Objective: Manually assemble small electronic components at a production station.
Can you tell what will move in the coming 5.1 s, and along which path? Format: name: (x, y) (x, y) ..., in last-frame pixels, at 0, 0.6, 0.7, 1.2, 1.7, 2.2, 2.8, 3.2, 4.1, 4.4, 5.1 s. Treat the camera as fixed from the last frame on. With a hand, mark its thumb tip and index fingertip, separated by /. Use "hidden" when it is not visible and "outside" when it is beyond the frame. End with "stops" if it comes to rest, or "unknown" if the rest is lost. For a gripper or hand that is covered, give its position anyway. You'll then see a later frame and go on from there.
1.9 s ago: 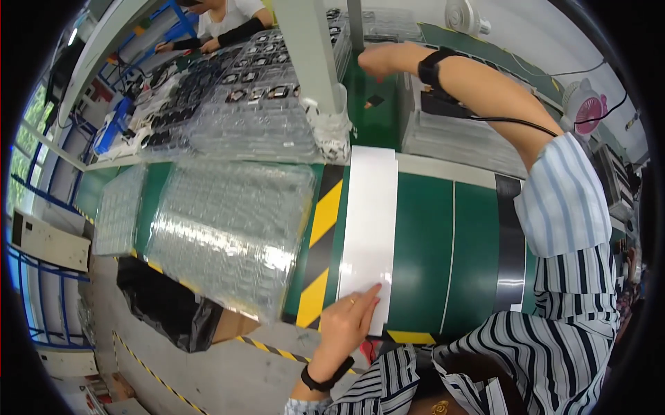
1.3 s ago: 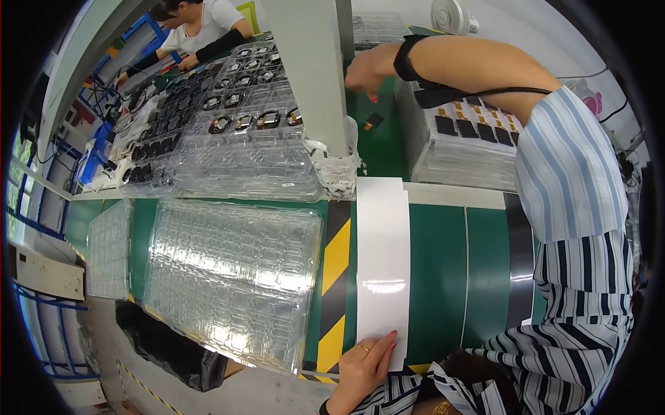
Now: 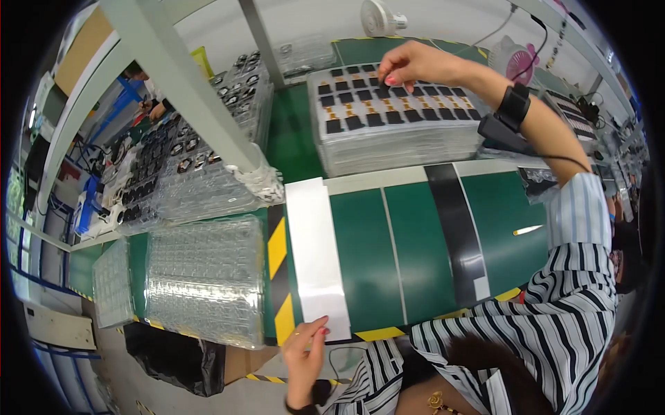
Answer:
black display modules with orange flex cables: (386, 85) (406, 66) (396, 60) (334, 65) (311, 71) (326, 73) (325, 81) (326, 82) (324, 84) stops
left hand: (321, 329)/(323, 320) (374, 85)/(375, 80) (357, 81)/(356, 76) (321, 62)/(323, 61) (306, 71)/(303, 68) (320, 71)/(325, 73) (323, 80)/(328, 82) (324, 81)/(331, 81) (323, 83)/(326, 83) stops
right hand: (389, 80)/(381, 81) (415, 65)/(400, 58) (402, 59)/(388, 52) (338, 60)/(328, 61) (337, 77)/(333, 73) (356, 74)/(355, 71) (356, 75)/(357, 70) (369, 72)/(369, 70) (395, 64)/(395, 65) (411, 65)/(410, 66) (426, 66)/(422, 64)

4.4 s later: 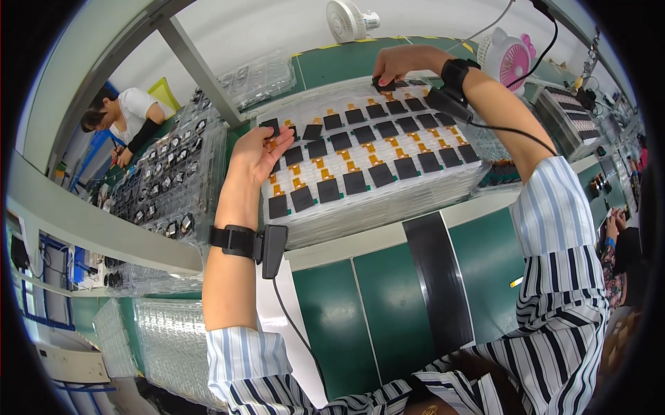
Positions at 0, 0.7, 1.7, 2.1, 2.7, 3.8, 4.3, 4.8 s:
black display modules with orange flex cables: (270, 130) (267, 131) (266, 131) (266, 132) (266, 131) (333, 247) (347, 283) (346, 280)
left hand: (268, 127)/(272, 128) (266, 129)/(271, 129) (266, 130)/(271, 130) (266, 131)/(272, 131) (267, 131)/(274, 130) (334, 264)/(334, 240) (344, 291)/(337, 264) (337, 287)/(328, 259)
right hand: (378, 82)/(378, 81) (398, 80)/(393, 77) (423, 69)/(416, 69) (428, 74)/(419, 70) (399, 77)/(391, 74) (346, 262)/(324, 240) (354, 287)/(340, 274) (352, 289)/(339, 275)

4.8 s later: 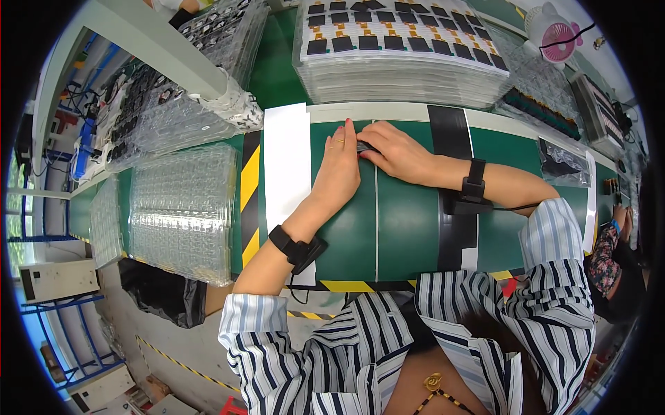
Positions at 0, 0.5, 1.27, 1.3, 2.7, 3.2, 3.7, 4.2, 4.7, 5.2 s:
black display modules with orange flex cables: (364, 146) (363, 164) (370, 123) (373, 126) (370, 141) (377, 141) stops
black display modules with orange flex cables: hidden hidden hidden hidden hidden hidden (360, 11) (351, 14) (378, 9) (408, 23)
left hand: (352, 153)/(350, 120) (357, 151)/(363, 151) (373, 139)/(353, 116) (374, 144)/(349, 117) (365, 153)/(368, 114) (303, 7)/(301, 9) (325, 12)/(309, 13) (317, 25)/(308, 19) (323, 17)/(317, 13) (342, 16)/(349, 11)
right hand: (368, 155)/(359, 137) (381, 157)/(367, 148) (374, 119)/(363, 109) (376, 121)/(365, 110) (379, 156)/(377, 136) outside (363, 7)/(375, 0) (350, 13)/(352, 6) (378, 9)/(378, 7) (407, 18)/(403, 15)

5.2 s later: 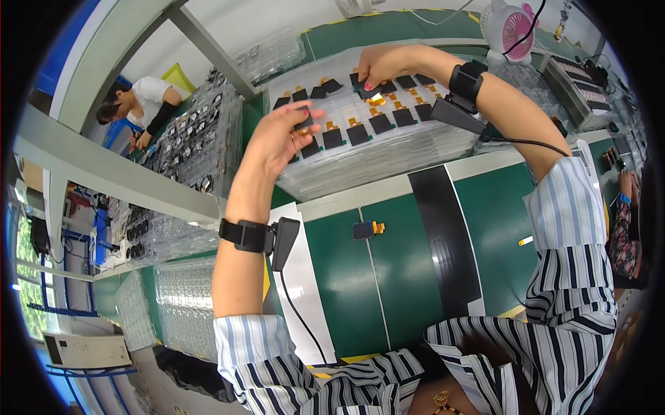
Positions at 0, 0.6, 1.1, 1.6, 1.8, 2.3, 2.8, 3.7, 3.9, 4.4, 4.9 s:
black display modules with orange flex cables: (369, 90) (387, 86) (409, 76) (434, 67) (447, 75) (428, 95) (380, 228) (393, 264) (391, 261) (389, 281) (367, 238)
left hand: (302, 111)/(308, 101) (316, 120)/(319, 110) (314, 121)/(318, 113) unknown
right hand: (366, 85)/(362, 82) (392, 88)/(385, 84) (410, 73)/(407, 73) (438, 66)/(438, 66) (448, 74)/(449, 71) (430, 93)/(423, 91) (384, 235)/(365, 210) (401, 268)/(390, 257) (400, 267)/(389, 255) (404, 272)/(387, 276) (376, 239)/(367, 225)

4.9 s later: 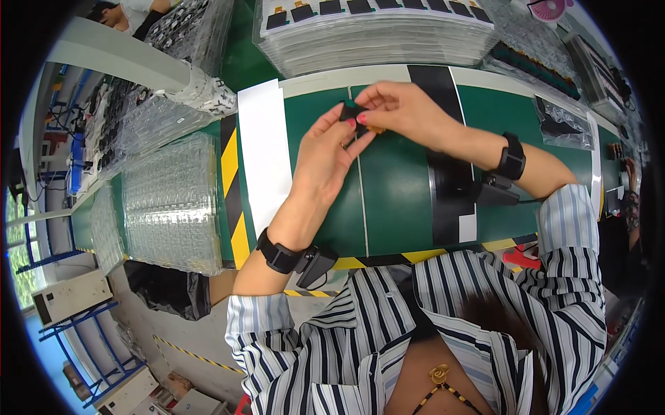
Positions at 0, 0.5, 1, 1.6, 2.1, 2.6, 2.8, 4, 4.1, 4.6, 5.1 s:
black display modules with orange flex cables: (355, 116) (365, 149) (360, 143) stops
left hand: (350, 120)/(347, 103) (353, 160)/(339, 132) (354, 158)/(349, 147) outside outside outside outside outside outside outside outside
right hand: (365, 118)/(357, 104) (369, 142)/(364, 134) (369, 137)/(365, 125) outside outside outside outside outside outside outside outside

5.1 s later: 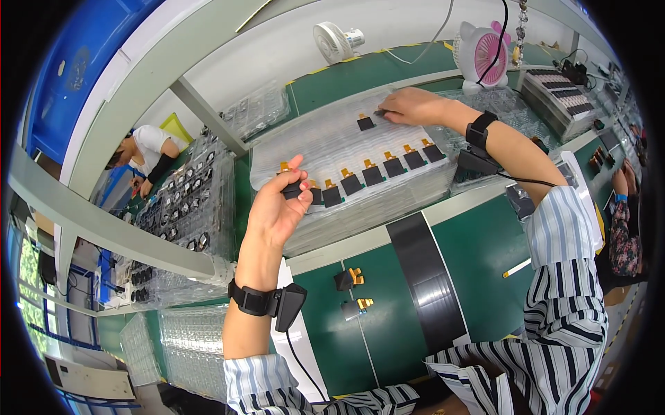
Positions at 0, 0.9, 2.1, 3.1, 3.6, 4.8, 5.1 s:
black display modules with orange flex cables: (292, 188) (345, 182) (395, 255) (388, 259) (366, 252) (338, 270) (335, 278)
left hand: (293, 167)/(301, 158) (320, 161)/(349, 156) (376, 230)/(399, 234) (371, 236)/(393, 240) (344, 231)/(366, 231) (303, 258)/(331, 250) (303, 260)/(329, 256)
right hand: (389, 118)/(382, 109) (367, 119)/(365, 109) (418, 162)/(412, 149) (363, 182)/(356, 167) (344, 191)/(335, 177) (312, 213)/(305, 191) (306, 191)/(316, 179)

